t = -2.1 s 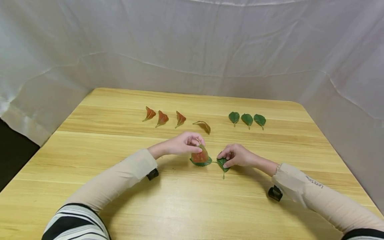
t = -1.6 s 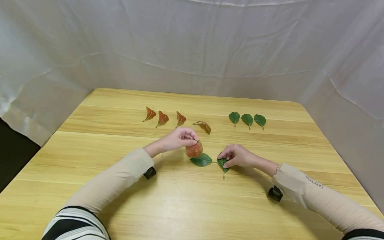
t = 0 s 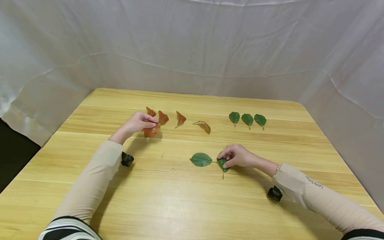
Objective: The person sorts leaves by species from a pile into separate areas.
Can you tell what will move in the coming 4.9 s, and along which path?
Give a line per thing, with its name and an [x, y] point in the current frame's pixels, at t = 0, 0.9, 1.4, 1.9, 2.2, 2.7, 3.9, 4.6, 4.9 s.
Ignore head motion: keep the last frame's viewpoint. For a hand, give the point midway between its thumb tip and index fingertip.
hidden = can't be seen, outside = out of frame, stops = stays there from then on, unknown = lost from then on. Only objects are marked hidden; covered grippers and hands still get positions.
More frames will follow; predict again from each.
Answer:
red leaf: [152, 131] [142, 133] stops
left hand: [158, 123] [147, 127] [147, 128] [146, 125] [144, 121] [150, 117] [174, 125] [190, 121] [196, 118]

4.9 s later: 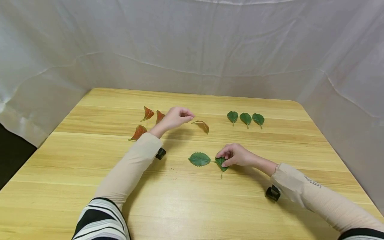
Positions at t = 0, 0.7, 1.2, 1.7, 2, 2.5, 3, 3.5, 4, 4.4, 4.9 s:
green leaf: [199, 159] [199, 159] [199, 159] [199, 159] [199, 159] [199, 159] [199, 159] [199, 159] [199, 159] [199, 158] [204, 151]
left hand: [195, 118] [205, 116] [206, 119] [204, 126] [203, 128] [202, 130] stops
right hand: [220, 162] [220, 162] [220, 161] [220, 161] [220, 161] [220, 161] [218, 157] [208, 157] [205, 159] [205, 157] [210, 151]

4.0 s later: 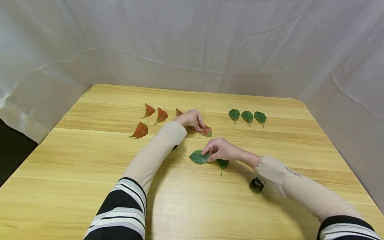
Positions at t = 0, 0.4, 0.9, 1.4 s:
green leaf: [200, 157] [200, 156] [205, 149] [215, 138]
right hand: [206, 157] [206, 156] [212, 150] [220, 142]

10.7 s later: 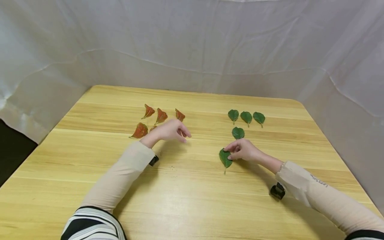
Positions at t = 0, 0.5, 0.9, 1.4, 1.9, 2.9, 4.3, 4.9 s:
green leaf: [226, 159] [226, 159] [226, 159] [227, 159] [229, 160] [231, 150] [249, 138] [255, 138]
left hand: [190, 139] [195, 150] [193, 154] stops
right hand: [228, 154] [225, 154] [224, 156] [223, 158] [225, 157] [232, 148] [252, 134] [257, 132]

